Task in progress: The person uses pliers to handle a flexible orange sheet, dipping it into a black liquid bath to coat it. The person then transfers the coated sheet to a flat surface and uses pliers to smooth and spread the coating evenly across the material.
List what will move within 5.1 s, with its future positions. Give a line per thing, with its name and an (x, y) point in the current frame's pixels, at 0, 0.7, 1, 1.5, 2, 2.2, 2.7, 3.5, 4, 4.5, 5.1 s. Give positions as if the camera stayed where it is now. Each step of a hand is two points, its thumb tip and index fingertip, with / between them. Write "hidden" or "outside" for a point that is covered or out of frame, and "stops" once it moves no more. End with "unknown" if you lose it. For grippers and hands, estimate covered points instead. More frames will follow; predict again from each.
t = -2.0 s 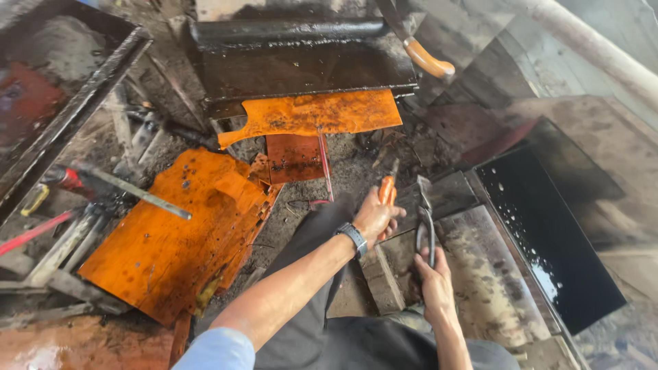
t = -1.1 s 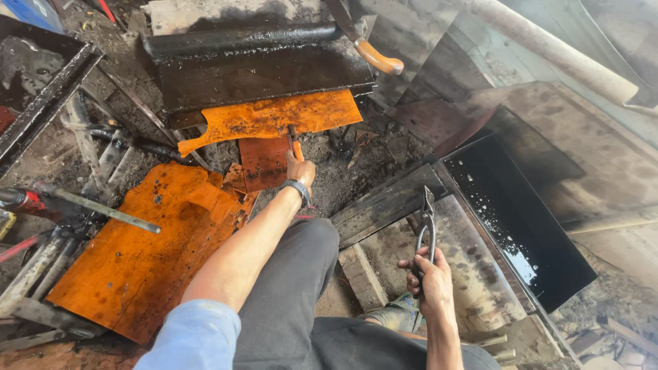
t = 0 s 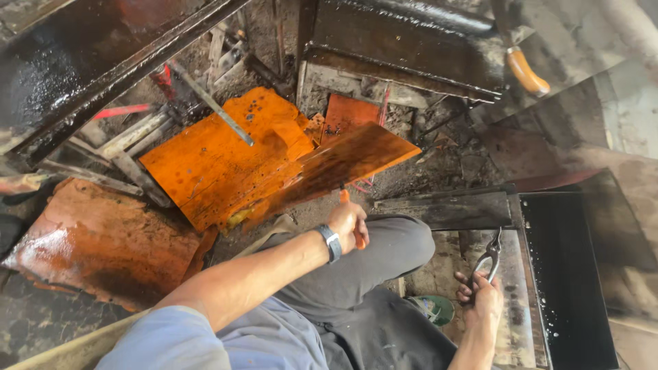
flat orange plastic sheet with a narrow tab: (334, 169) (248, 144) (247, 142) (317, 150) stops
orange-handled pliers: (351, 211) (265, 177) (267, 174) (313, 164) (463, 249) (436, 275) (446, 352) outside outside outside outside
black wide-jaw metal tongs: (488, 262) (473, 265) (468, 270) (473, 269) (553, 319) (540, 321) outside outside outside outside outside
left hand: (364, 214)/(358, 214) (282, 184)/(281, 184) (281, 177)/(284, 178) (322, 178)/(320, 180) (457, 268)/(450, 263) (431, 288)/(428, 285) (460, 350)/(460, 342) outside outside outside outside
right hand: (478, 276)/(480, 273) (467, 279)/(468, 276) (464, 284)/(464, 282) (462, 284)/(463, 282) (507, 329)/(510, 327) (491, 333)/(493, 326) (448, 297)/(461, 298) outside outside outside outside

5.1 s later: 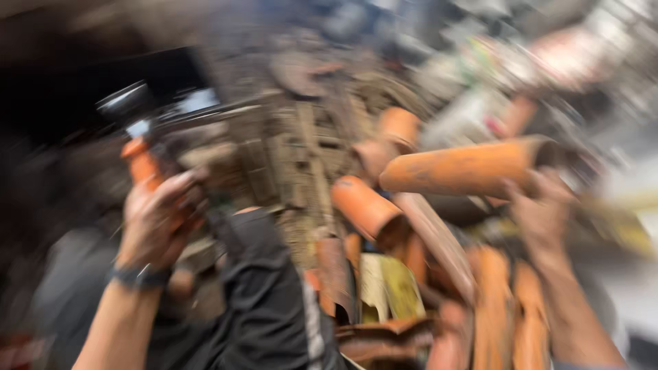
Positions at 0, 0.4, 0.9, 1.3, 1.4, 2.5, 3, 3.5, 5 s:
orange-handled pliers: (144, 166) (1, 223) (35, 214) (33, 214) (35, 217) (109, 213) (100, 204) (53, 256) outside
black wide-jaw metal tongs: (164, 154) (44, 210) (69, 209) (60, 205) (61, 209) (193, 167) (209, 162) (240, 168) (267, 165)
long orange pipe section: (468, 170) (223, 115) (142, 129) (158, 143) (149, 148) (86, 148) stops
left hand: (185, 182)/(194, 180) (54, 193)/(42, 205) (65, 193)/(61, 206) (60, 191)/(57, 197) (63, 193)/(62, 200) (122, 196)/(120, 202) (108, 186)/(110, 194) (63, 232)/(58, 245) outside
right hand: (503, 189)/(511, 185) (293, 86)/(290, 81) (178, 108)/(171, 102) (214, 111)/(216, 111) (207, 111)/(209, 107) (180, 171)/(187, 174) (200, 161)/(205, 164) (229, 158)/(231, 161) (257, 151)/(261, 156)

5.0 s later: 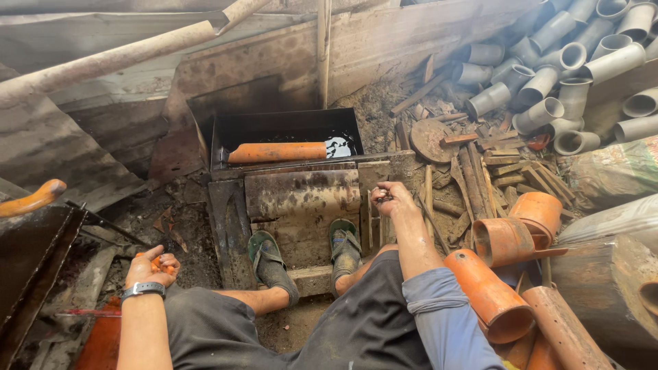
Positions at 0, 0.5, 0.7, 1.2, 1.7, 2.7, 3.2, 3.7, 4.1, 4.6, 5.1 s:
orange-handled pliers: (152, 263) (149, 260) (147, 264) (148, 253) (149, 252) (151, 248) (161, 236) (173, 237) (172, 239) (174, 221) (146, 156)
black wide-jaw metal tongs: (383, 197) (394, 204) (395, 204) (389, 201) (390, 203) (390, 202) (380, 201) (382, 197) (372, 197) (368, 196) (362, 195)
left hand: (159, 247)/(160, 251) (157, 245)/(158, 250) (156, 247)/(157, 251) (156, 239)/(157, 241) (159, 235)/(158, 238) (160, 232)/(159, 237) (174, 222)/(171, 228) (181, 223)/(182, 226) (182, 224)/(187, 224) (189, 209)/(186, 216) (176, 169)/(168, 174)
right hand: (380, 184)/(381, 188) (390, 189)/(394, 194) (390, 189)/(394, 194) (385, 187)/(383, 192) (386, 188)/(384, 193) (387, 188)/(385, 192) (377, 187)/(378, 191) (374, 183)/(378, 188) (365, 183)/(370, 186) (361, 181)/(364, 186) (358, 182)/(360, 187)

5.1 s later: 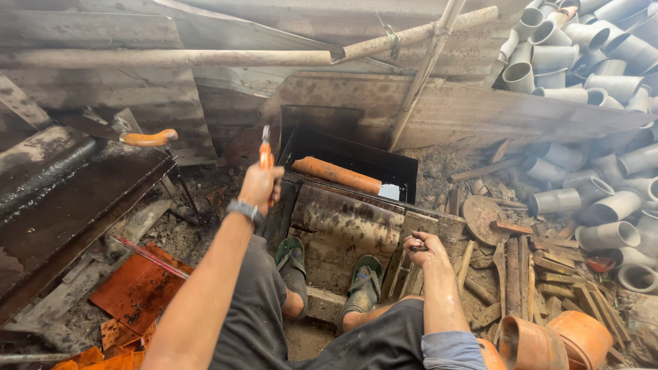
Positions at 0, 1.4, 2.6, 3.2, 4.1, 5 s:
orange-handled pliers: (266, 154) (266, 210) (268, 213) (267, 212) (316, 206) (368, 218)
black wide-jaw metal tongs: (416, 246) (427, 249) (425, 252) (425, 251) (412, 235) (381, 196)
left hand: (282, 171)/(275, 172) (280, 216)/(276, 217) (280, 218)/(277, 220) (280, 218)/(275, 219) (329, 205)/(324, 208) (380, 217)/(384, 215)
right hand: (416, 232)/(416, 237) (426, 235)/(428, 239) (424, 238)/(424, 242) (423, 236)/(425, 241) (407, 236)/(409, 238) (382, 211)/(379, 212)

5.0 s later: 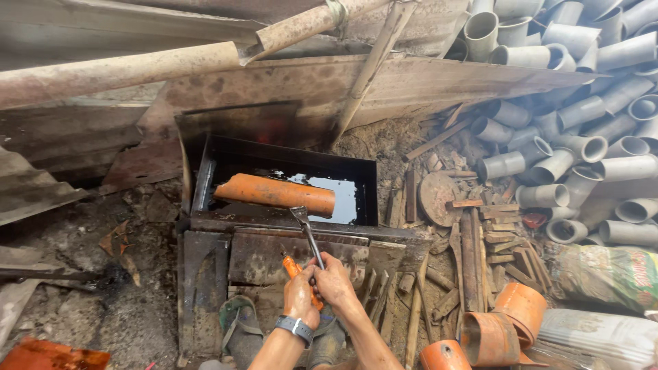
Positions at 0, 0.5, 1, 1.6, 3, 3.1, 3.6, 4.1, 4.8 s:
black wide-jaw metal tongs: (311, 238) (314, 236) (314, 247) (314, 244) (323, 256) (321, 254) (319, 252) stops
long orange pipe section: (276, 193) (273, 200) (254, 206) (264, 202) (255, 202) stops
left hand: (311, 267)/(317, 259) (317, 263)/(321, 255) (320, 269)/(326, 260) (317, 268)/(324, 257) (326, 275)/(332, 264) (326, 275)/(332, 265) (325, 270)/(333, 264) (324, 271)/(330, 267) (320, 272)/(327, 268)
right hand: (314, 266)/(310, 266) (312, 265)/(312, 263) (316, 275)/(313, 273) (315, 274)/(312, 273) (323, 281)/(320, 280) (323, 281)/(319, 279) (322, 277)/(319, 276) stops

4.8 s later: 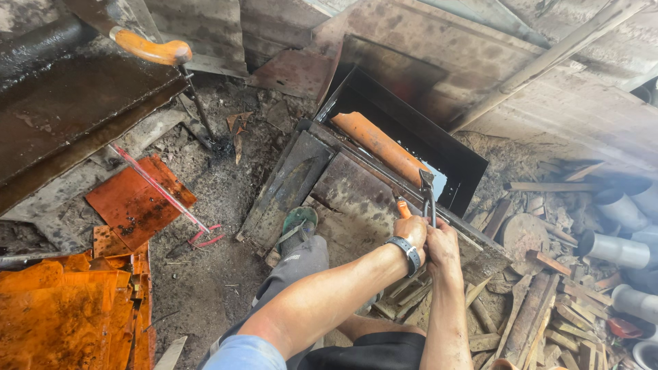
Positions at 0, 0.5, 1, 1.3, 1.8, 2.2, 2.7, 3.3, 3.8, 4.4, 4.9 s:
orange-handled pliers: (403, 210) (403, 208) (404, 205) (406, 213) (409, 189) (411, 182) (408, 195) (419, 201) (413, 190) stops
black wide-jaw metal tongs: (430, 199) (430, 199) (432, 195) (438, 196) (424, 161) (417, 158) (420, 165) (410, 159) (416, 163) (413, 169) (402, 167)
left hand: (424, 218)/(431, 218) (425, 217)/(431, 218) (425, 215)/(434, 214) (430, 215)/(432, 218) (430, 190)/(427, 200) (430, 183)/(426, 191) (430, 198)/(427, 203) (440, 205)/(437, 210) (436, 195)/(435, 201) stops
right hand: (423, 220)/(420, 217) (422, 218)/(420, 217) (424, 218)/(421, 215) (432, 219)/(431, 214) (428, 177)/(423, 160) (426, 178)/(417, 162) (436, 178)/(422, 162) (422, 171)/(416, 162) (429, 177)/(429, 178) (432, 183)/(417, 174) (417, 171)/(419, 173)

